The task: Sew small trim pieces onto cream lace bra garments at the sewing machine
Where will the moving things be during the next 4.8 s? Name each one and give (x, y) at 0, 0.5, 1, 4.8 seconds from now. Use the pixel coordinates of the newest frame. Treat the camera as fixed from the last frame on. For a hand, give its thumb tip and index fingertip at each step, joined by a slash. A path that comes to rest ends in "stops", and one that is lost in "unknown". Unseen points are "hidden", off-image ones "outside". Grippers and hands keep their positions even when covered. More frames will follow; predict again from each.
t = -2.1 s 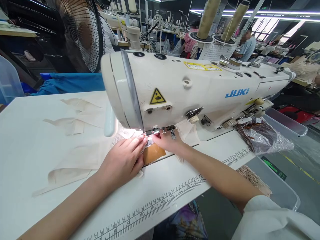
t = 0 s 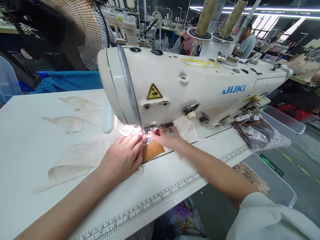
cream lace bra: (126, 133) (127, 134) (126, 134) (115, 218)
right hand: (152, 130)/(153, 135) (153, 130)/(154, 135) (154, 131)/(155, 135) (157, 174)/(165, 166)

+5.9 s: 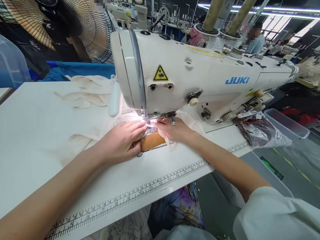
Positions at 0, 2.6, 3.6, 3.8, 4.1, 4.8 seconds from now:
small brown trim piece: hidden (224, 133) (148, 126) (148, 125) hidden hidden
right hand: (164, 125)/(154, 126) (230, 138)/(222, 137) (156, 128)/(155, 131) (158, 125)/(155, 130) (160, 121)/(158, 127) (160, 121)/(156, 128)

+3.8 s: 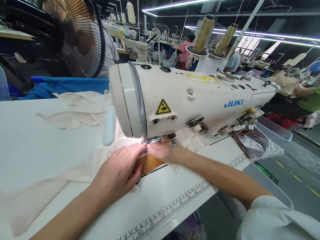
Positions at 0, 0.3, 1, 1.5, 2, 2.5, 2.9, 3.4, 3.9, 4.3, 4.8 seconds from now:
right hand: (156, 144)/(154, 149) (158, 140)/(156, 146) (158, 140)/(154, 147) (159, 138)/(154, 146) (157, 144)/(152, 145) (155, 146)/(152, 145) (156, 143)/(156, 147) (157, 144)/(157, 148) (158, 144)/(153, 148) (157, 145)/(153, 148) (158, 147)/(153, 149)

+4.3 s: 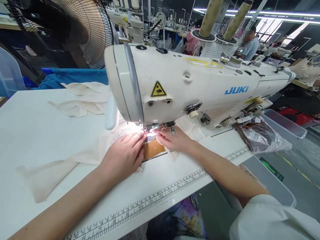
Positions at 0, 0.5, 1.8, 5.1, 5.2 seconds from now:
right hand: (158, 134)/(154, 137) (159, 136)/(153, 138) (159, 137)/(153, 136) (169, 137)/(173, 127) (175, 138)/(176, 130)

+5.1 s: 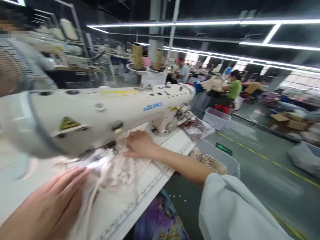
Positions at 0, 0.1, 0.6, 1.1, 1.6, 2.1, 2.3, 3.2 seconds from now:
cream lace bra: (113, 179) (117, 173) (116, 173) (115, 173) (90, 183) (91, 181) stops
small brown trim piece: hidden hidden hidden (187, 126) (94, 176) (96, 174) stops
right hand: (124, 155)/(128, 145) (130, 154)/(131, 147) (192, 125)/(192, 125) (189, 129)/(188, 130) (100, 174)/(102, 176) (106, 172)/(108, 172) (108, 172)/(109, 172) (110, 177)/(103, 175)

